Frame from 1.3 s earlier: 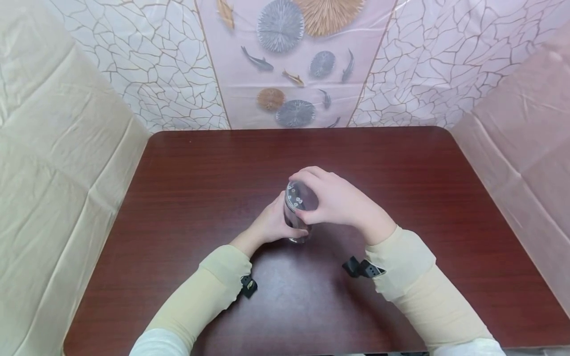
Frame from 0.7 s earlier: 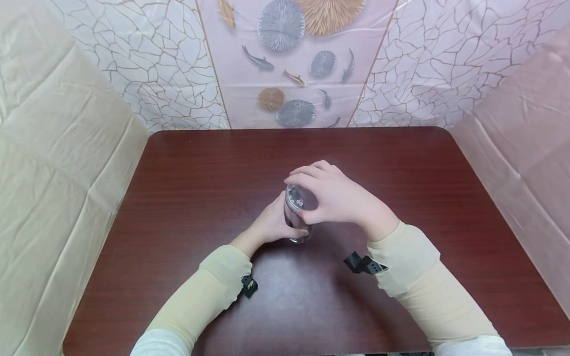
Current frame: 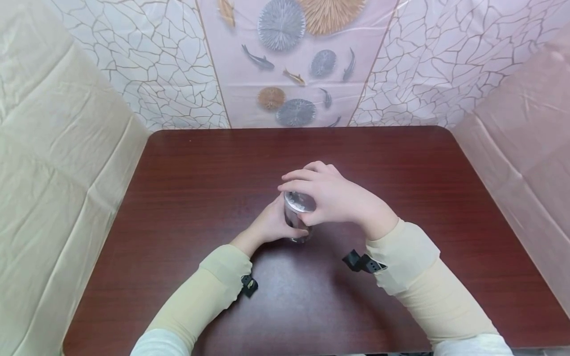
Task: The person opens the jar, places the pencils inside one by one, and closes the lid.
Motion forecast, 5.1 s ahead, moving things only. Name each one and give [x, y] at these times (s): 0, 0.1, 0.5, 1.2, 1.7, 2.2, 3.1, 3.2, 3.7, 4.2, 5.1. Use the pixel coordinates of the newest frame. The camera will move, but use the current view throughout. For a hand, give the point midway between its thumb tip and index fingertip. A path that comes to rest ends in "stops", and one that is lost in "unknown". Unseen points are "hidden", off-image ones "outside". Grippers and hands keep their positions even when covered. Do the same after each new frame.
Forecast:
right hand: [297, 202] [298, 202] [293, 197] [303, 186] [303, 196] [308, 195] [304, 204] [303, 203] [307, 189] [310, 193] [308, 199]

